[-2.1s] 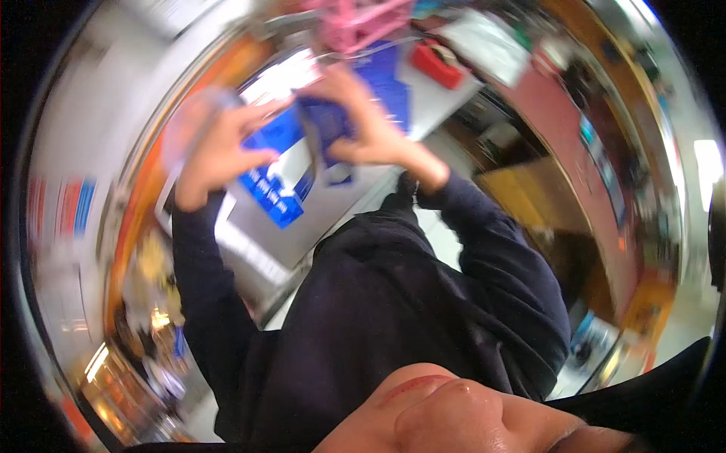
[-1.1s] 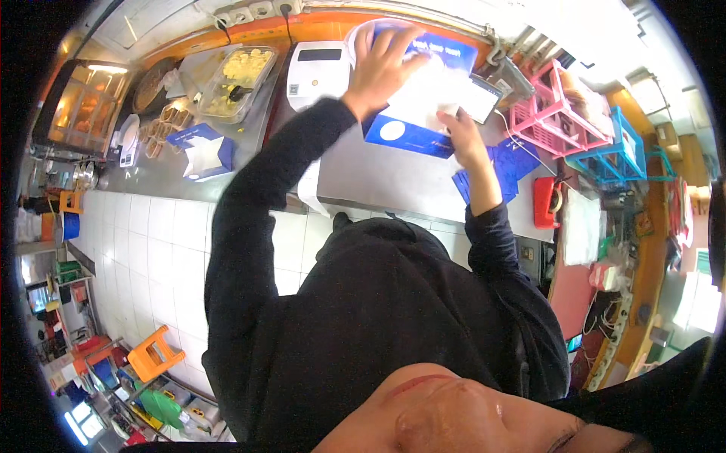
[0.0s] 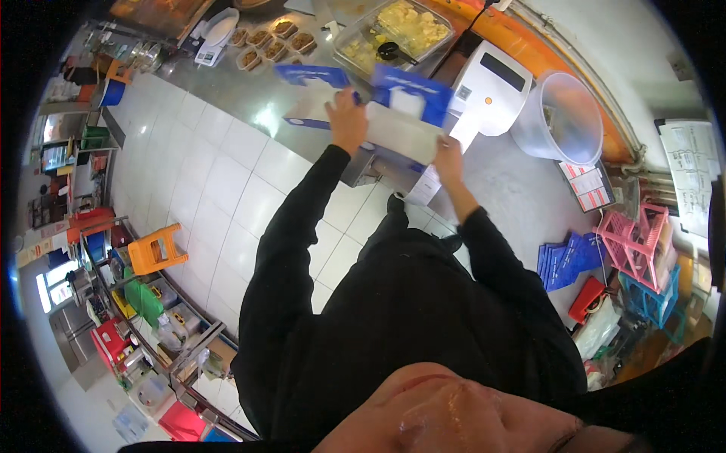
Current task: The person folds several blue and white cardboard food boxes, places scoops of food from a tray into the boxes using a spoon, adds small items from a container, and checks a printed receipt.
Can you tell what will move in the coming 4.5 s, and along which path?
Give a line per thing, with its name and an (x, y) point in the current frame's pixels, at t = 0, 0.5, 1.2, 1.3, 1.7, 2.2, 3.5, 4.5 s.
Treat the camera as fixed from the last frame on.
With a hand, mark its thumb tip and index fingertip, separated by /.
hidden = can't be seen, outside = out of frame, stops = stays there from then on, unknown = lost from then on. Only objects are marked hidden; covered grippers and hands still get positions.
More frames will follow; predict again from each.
blue and white cardboard food box: (405, 119) (358, 113) (350, 97) stops
blue and white cardboard food box: hidden hidden (571, 233) (590, 243) (626, 238) (539, 221) (509, 164) (511, 155)
long white receipt strip: (437, 170) (437, 170) (437, 170) (437, 170) (437, 170) (437, 170) (454, 122) (555, 194)
left hand: (360, 108)/(360, 104) (329, 107)/(313, 96) (573, 227)/(572, 220) (589, 237)/(589, 232) (619, 232)/(633, 233) (572, 214)/(583, 204) (461, 89)/(451, 81) (613, 108)/(621, 127)
right hand: (440, 139)/(442, 139) (444, 153)/(460, 141) (575, 237)/(583, 248) (595, 250)/(606, 258) (625, 249)/(646, 252) (536, 201)/(540, 183) (520, 190)/(525, 184) (499, 293)/(484, 272)

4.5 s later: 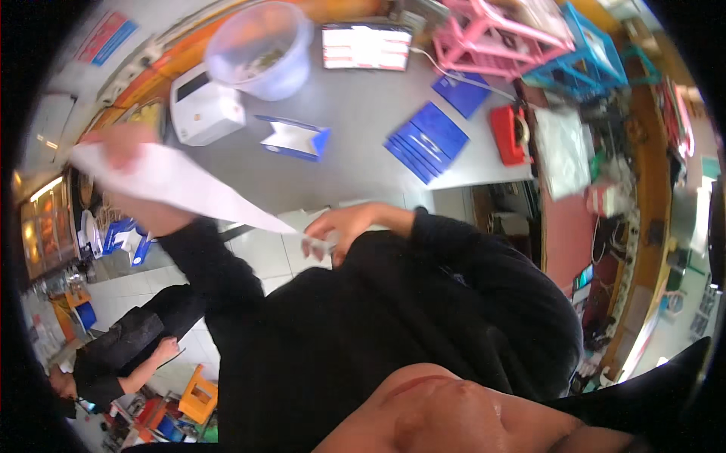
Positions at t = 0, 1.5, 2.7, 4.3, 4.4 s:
blue and white cardboard food box: (293, 138) (293, 138) (281, 157) (218, 187) (218, 187)
blue and white cardboard food box: hidden hidden hidden (453, 75) (436, 63)
left hand: (88, 153)/(97, 144) (488, 245)/(488, 243) (254, 169)/(253, 154) (421, 90)/(425, 48) (425, 90)/(437, 49)
right hand: (335, 264)/(310, 256) (513, 207)/(509, 205) (316, 135)/(316, 125) (451, 88)/(468, 52) (438, 85)/(449, 48)

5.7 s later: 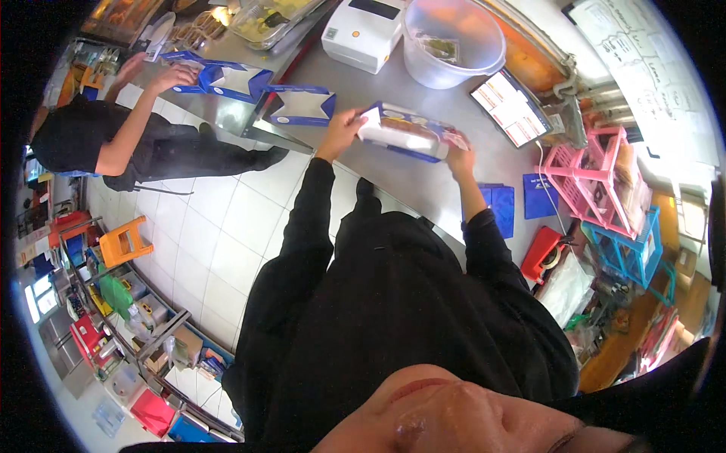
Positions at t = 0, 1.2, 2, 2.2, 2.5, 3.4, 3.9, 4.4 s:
blue and white cardboard food box: (404, 131) (359, 117) stops
blue and white cardboard food box: hidden (518, 204) (475, 139) (479, 133) (451, 145) (416, 132) stops
blue and white cardboard food box: hidden hidden hidden hidden hidden (484, 205) (527, 206) (511, 187)
left hand: (364, 118)/(364, 115) (512, 212)/(511, 186) (507, 141)/(523, 133) (445, 127)/(439, 98) (426, 149)/(429, 140) (444, 193)/(441, 185) (513, 198)/(498, 174) (517, 178)/(510, 149)
right hand: (448, 134)/(449, 125) (531, 217)/(554, 195) (496, 146)/(508, 135) (496, 158)/(507, 137) (495, 165)/(502, 139) (479, 200)/(500, 183) (549, 222)/(560, 223) (532, 207)/(543, 205)

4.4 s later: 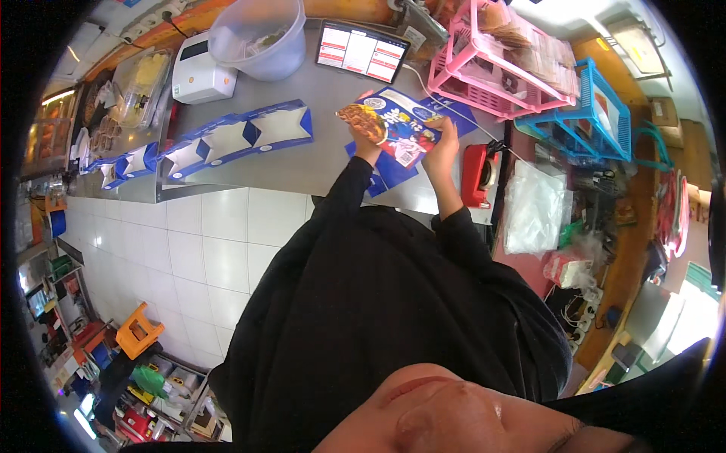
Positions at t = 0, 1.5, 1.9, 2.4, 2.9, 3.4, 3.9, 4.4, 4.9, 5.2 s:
blue and white cardboard food box: (394, 127) (347, 113) stops
blue and white cardboard food box: (388, 173) (391, 161) (388, 159) (437, 153) (374, 123) (368, 158) (363, 146) (361, 155) stops
flat blue printed cardboard box: (456, 116) (456, 116) (456, 116) (456, 116) (456, 116) (456, 116) (452, 118) (452, 122) (430, 184) (430, 186)
left hand: (386, 114)/(369, 91) (373, 172)/(357, 154) (396, 174)/(374, 158) (426, 166)/(439, 142) (360, 125)/(335, 108) (330, 152)/(331, 143) (340, 164)/(330, 155) (295, 221)/(288, 216) (288, 317)/(282, 314) (299, 310)/(295, 306)
right hand: (423, 135)/(432, 127) (389, 122)/(400, 118) (397, 171)/(413, 147) (443, 149)/(443, 125) (410, 140)/(418, 126) (415, 160)/(424, 144) (423, 126)/(432, 110) (436, 144)/(436, 122) (414, 210)/(420, 190) (409, 201)/(406, 175)

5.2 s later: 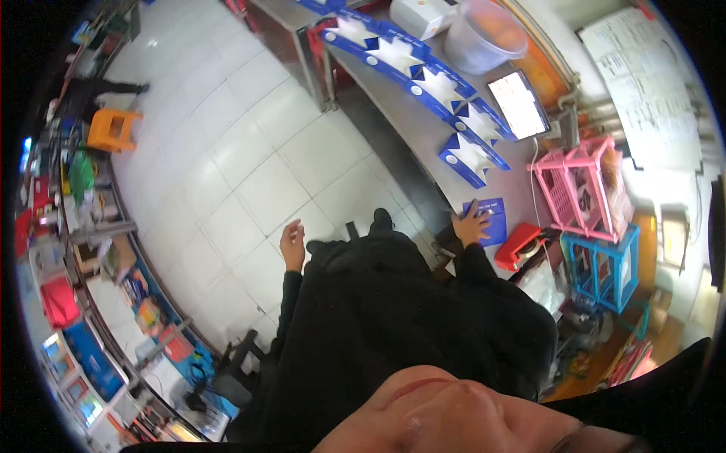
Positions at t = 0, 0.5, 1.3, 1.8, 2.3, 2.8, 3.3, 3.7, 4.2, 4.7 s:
flat blue printed cardboard box: (484, 222) (261, 202) (147, 298) hidden hidden hidden hidden hidden hidden hidden
left hand: (298, 228)/(296, 223) (241, 236)/(241, 228) (150, 298)/(152, 298) (143, 305)/(144, 310) (168, 265)/(170, 265) (147, 219)/(148, 216) (130, 165)/(131, 163) (144, 92)/(146, 92) (155, 91)/(155, 93) (155, 97)/(157, 96)
right hand: (458, 222)/(473, 201) (288, 199)/(285, 183) (170, 192)/(171, 190) (182, 231)/(185, 231) (151, 238)/(155, 235) (148, 177)/(149, 174) (136, 23)/(140, 18) unknown

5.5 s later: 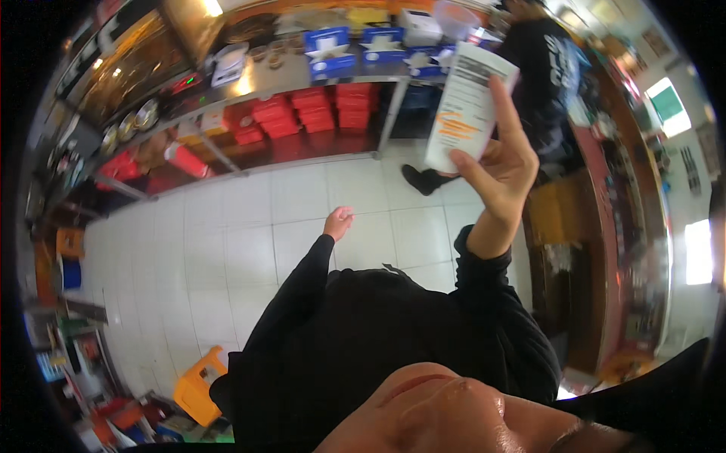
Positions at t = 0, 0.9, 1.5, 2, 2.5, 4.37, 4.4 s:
order receipt with orange highlights: (467, 110) (495, 138) (580, 198) (600, 210) (560, 164) hidden hidden
left hand: (353, 217)/(350, 211) (470, 177)/(493, 122) (559, 223)/(581, 175) (590, 230)/(601, 193) (560, 177)/(561, 156) (493, 80)/(488, 80) (493, 75)/(489, 75)
right hand: (454, 151)/(490, 85) (487, 174)/(512, 119) (571, 225)/(594, 186) (597, 230)/(610, 201) (579, 165)/(578, 153) (510, 74)/(508, 76) (509, 65)/(507, 67)

